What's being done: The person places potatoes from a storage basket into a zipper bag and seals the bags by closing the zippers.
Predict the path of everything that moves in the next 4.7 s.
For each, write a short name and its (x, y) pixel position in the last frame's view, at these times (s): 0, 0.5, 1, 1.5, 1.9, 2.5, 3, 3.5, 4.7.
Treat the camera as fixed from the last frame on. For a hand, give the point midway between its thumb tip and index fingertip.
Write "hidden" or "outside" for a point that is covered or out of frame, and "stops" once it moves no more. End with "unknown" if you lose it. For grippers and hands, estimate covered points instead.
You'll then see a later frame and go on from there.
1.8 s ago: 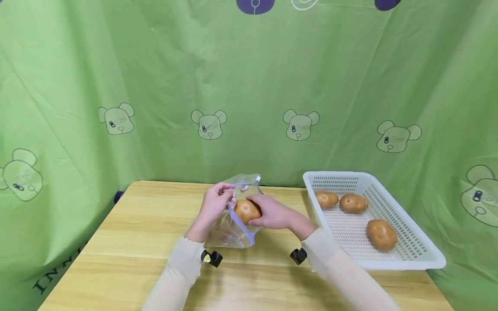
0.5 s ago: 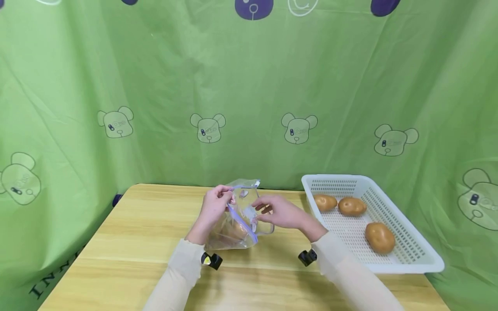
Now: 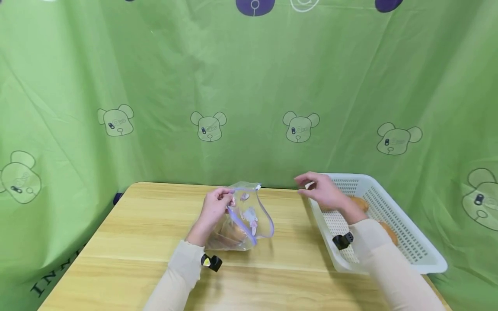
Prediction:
right hand: (308, 186) (333, 189) (334, 195) (333, 198) (333, 200) (334, 201) (336, 207) (339, 205) (347, 201)

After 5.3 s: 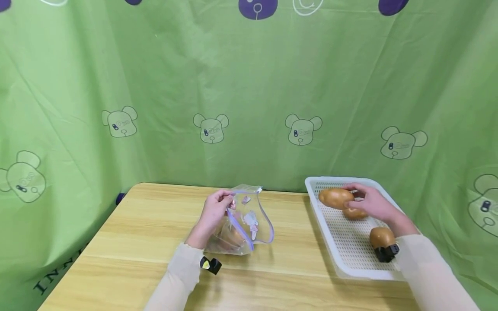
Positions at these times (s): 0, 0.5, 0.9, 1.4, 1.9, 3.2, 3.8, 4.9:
long brown potato: (336, 198) (315, 199) (293, 206) (266, 212) (254, 214) (245, 217) (241, 223) (241, 227)
right hand: (352, 196) (332, 198) (312, 204) (285, 210) (273, 213) (257, 216) (261, 216) (332, 189)

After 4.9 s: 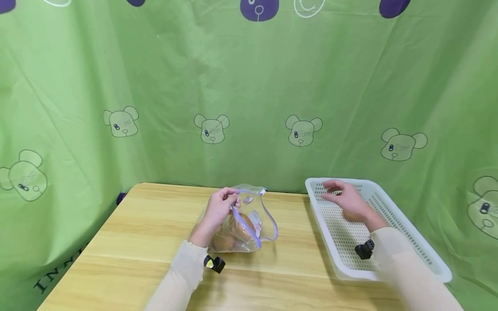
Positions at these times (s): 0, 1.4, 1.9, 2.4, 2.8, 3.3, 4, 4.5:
oval brown potato: hidden (353, 211) (346, 215) (340, 216) (338, 219) (339, 205) (321, 196) (305, 202)
right hand: (332, 189) (359, 210) (355, 213) (349, 216) (347, 219) (347, 204) (328, 194) (313, 199)

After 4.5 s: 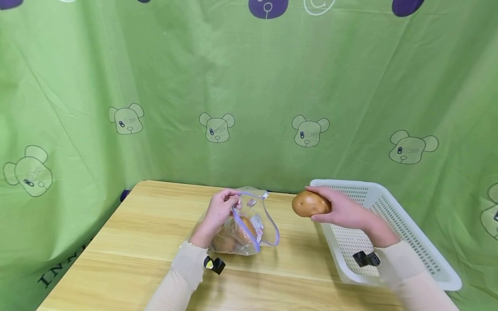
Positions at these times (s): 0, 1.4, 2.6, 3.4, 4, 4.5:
oval brown potato: (311, 205) (270, 222) (258, 225) (255, 220) (250, 218) (247, 215)
right hand: (319, 202) (278, 220) (264, 226) (266, 220) stops

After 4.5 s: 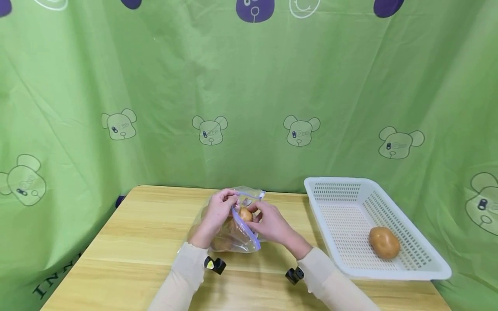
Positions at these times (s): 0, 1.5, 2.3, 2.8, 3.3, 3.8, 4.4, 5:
oval brown potato: (242, 215) (235, 228) stops
large round brown potato: (384, 243) (384, 243) (384, 243) (384, 243) (384, 243) (379, 244) (374, 245) (373, 243)
right hand: (258, 217) (301, 204) (359, 211) (373, 219) (379, 226) (382, 231) stops

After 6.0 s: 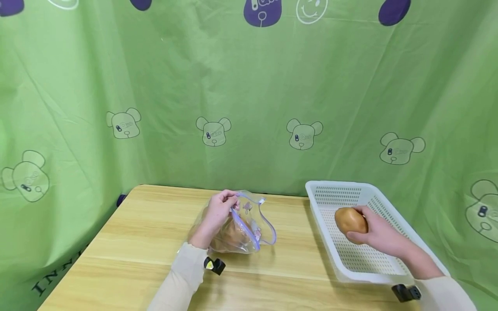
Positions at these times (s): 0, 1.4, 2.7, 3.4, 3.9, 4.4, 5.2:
oval brown potato: (238, 229) (238, 229) (238, 229) (238, 229) (238, 229) (238, 229) (228, 226)
large round brown potato: (352, 224) (271, 220) (254, 221) (253, 220) (254, 223) (253, 225) (252, 220)
left hand: (251, 195) (251, 195) (252, 195) (252, 196) (250, 194) (248, 192) (242, 189)
right hand: (357, 220) (280, 217) (266, 217) (267, 217) (266, 219) (271, 219) (269, 229)

